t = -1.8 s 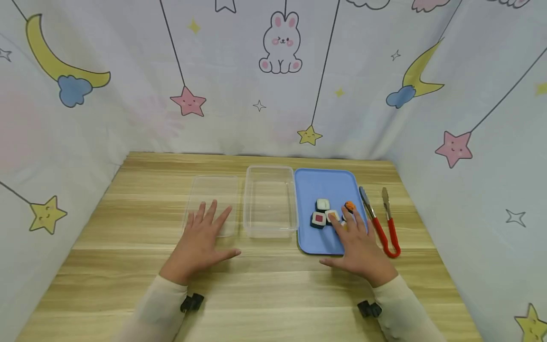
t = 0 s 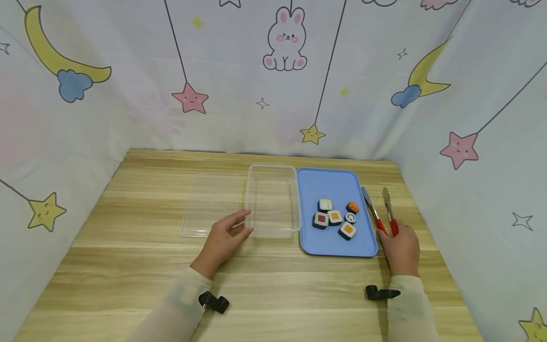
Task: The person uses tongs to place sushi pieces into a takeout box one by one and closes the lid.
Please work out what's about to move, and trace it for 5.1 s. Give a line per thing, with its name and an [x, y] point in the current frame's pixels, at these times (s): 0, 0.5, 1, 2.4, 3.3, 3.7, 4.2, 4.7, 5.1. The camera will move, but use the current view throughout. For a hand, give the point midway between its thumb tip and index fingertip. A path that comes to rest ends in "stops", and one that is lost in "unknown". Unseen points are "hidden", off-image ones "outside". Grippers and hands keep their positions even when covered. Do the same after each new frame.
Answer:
red-handled metal tongs: [385, 220] [386, 221] [385, 226] [380, 225] [364, 215] [345, 200] [305, 190] [286, 186] [282, 184]
orange roe-topped sushi: [353, 208] [353, 208] [353, 208] [353, 204] [335, 195] [313, 181] [273, 180] [259, 182] [257, 183]
right hand: [380, 226] [382, 227] [383, 231] [381, 232] [365, 222] [347, 206] [308, 195] [290, 189] [285, 187]

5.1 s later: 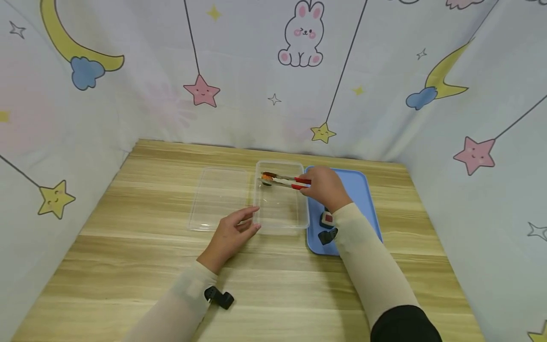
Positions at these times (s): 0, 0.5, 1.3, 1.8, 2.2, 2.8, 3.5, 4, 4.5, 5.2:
red-handled metal tongs: [292, 182] [292, 182] [332, 186] [365, 211] [367, 216] [366, 216] [368, 215] [367, 208] [360, 196] [355, 205]
square sushi with pale center: [333, 205] [333, 205] [333, 205] [333, 205] [333, 205] [333, 205] [334, 202] [332, 195] [322, 195] [322, 195]
right hand: [294, 185] [294, 186] [334, 190] [366, 216] [368, 220] [368, 220] [370, 220] [369, 214] [363, 201] [357, 209]

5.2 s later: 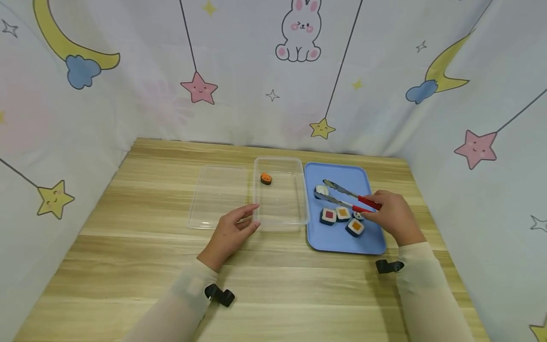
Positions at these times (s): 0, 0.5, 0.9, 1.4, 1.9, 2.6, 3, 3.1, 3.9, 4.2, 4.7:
red-handled metal tongs: [355, 201] [354, 202] [356, 196] [344, 185] [317, 182] [296, 189] [294, 189] [294, 189] [323, 185] [359, 192] [371, 219]
square sushi with pale center: [321, 192] [321, 192] [321, 182] [307, 172] [280, 174] [263, 189] stops
right hand: [357, 206] [356, 206] [358, 201] [347, 190] [320, 187] [297, 192] [296, 193] [295, 193] [324, 189] [360, 197] [374, 222]

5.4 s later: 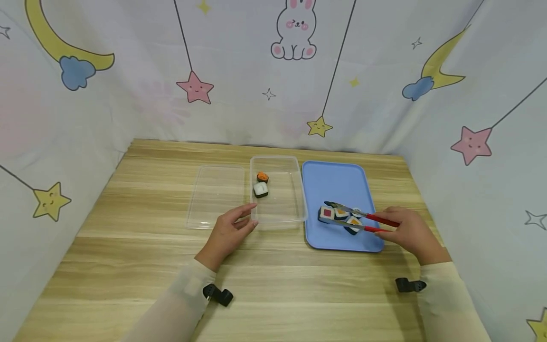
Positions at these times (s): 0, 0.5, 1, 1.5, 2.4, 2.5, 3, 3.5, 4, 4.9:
red-handled metal tongs: [363, 220] [363, 221] [361, 219] [361, 218] [365, 211] [365, 210] [361, 198] [337, 189] [305, 194] [293, 197]
square sushi with red center: [327, 214] [326, 213] [325, 210] [325, 210] [328, 199] [328, 197] [323, 185] [298, 181] [268, 194] [261, 203]
right hand: [368, 225] [368, 225] [364, 222] [364, 222] [367, 214] [367, 213] [364, 201] [340, 193] [308, 197] [295, 197]

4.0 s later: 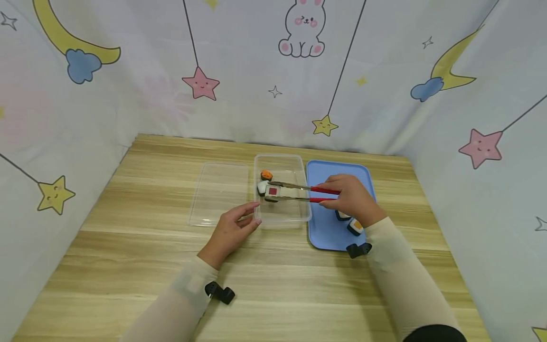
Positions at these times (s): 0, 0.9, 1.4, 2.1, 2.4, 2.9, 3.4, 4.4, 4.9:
red-handled metal tongs: [309, 194] [298, 196] [299, 195] [352, 196] [379, 210] [399, 229] [396, 231] [397, 224] [387, 207]
square sushi with red center: [273, 193] [264, 202] stops
small round sushi roll: [361, 214] [361, 214] [361, 214] [361, 214] [361, 214] [361, 214] [361, 213] [361, 203] [350, 189]
right hand: [312, 196] [299, 197] [301, 197] [354, 199] [381, 215] [401, 233] [399, 235] [399, 228] [389, 212]

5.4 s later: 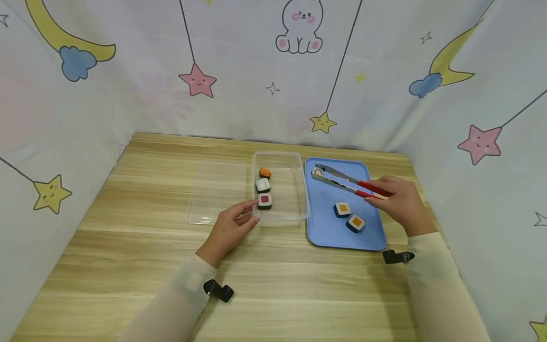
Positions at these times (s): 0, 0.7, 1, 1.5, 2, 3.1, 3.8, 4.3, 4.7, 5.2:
red-handled metal tongs: [356, 187] [312, 185] [308, 184] [306, 183] [315, 180] [376, 218] [377, 221] [377, 222] [376, 222] [377, 217]
small round sushi roll: [317, 173] [276, 183] [276, 187] [277, 190] stops
right hand: [358, 191] [315, 188] [311, 187] [309, 184] [316, 183] [378, 222] [379, 225] [379, 225] [377, 225] [379, 220]

